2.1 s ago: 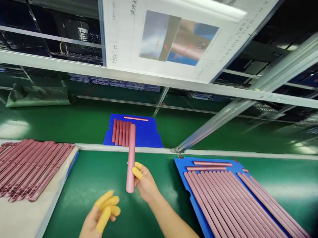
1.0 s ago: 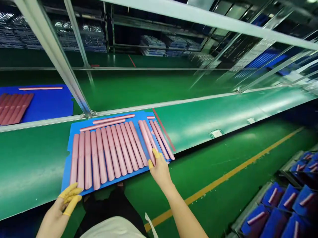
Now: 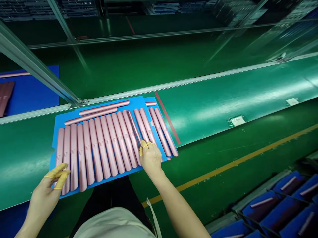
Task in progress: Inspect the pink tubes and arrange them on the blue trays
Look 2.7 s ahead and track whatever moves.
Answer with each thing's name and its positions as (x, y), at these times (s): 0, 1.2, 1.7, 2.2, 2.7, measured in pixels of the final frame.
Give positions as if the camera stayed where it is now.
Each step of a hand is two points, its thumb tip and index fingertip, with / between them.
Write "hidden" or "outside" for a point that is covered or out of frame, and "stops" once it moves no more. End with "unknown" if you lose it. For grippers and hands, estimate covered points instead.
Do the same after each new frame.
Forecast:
pink tube: (136, 134) (129, 161) (125, 143) (138, 136) (136, 136)
right hand: (144, 146)/(143, 140) (135, 173)/(127, 159) (137, 166)/(132, 152) (140, 148)/(140, 139) (143, 148)/(143, 142)

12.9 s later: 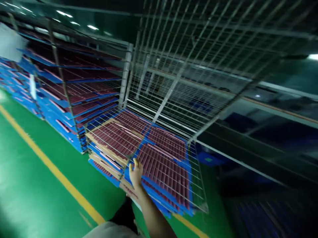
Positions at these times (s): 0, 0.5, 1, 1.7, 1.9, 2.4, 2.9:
right hand: (131, 165)/(133, 160) (119, 187)/(118, 176) (59, 160)/(59, 160) outside outside outside outside

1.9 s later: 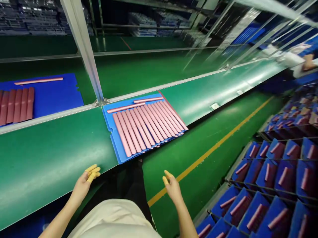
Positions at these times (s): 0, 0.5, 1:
blue tray of pink tubes: (145, 126) (149, 120) (147, 122)
left hand: (96, 171)/(96, 166) (113, 133)/(109, 131) (114, 130)/(109, 129)
right hand: (164, 177)/(163, 171) (189, 130)/(188, 130) (183, 118)/(184, 116)

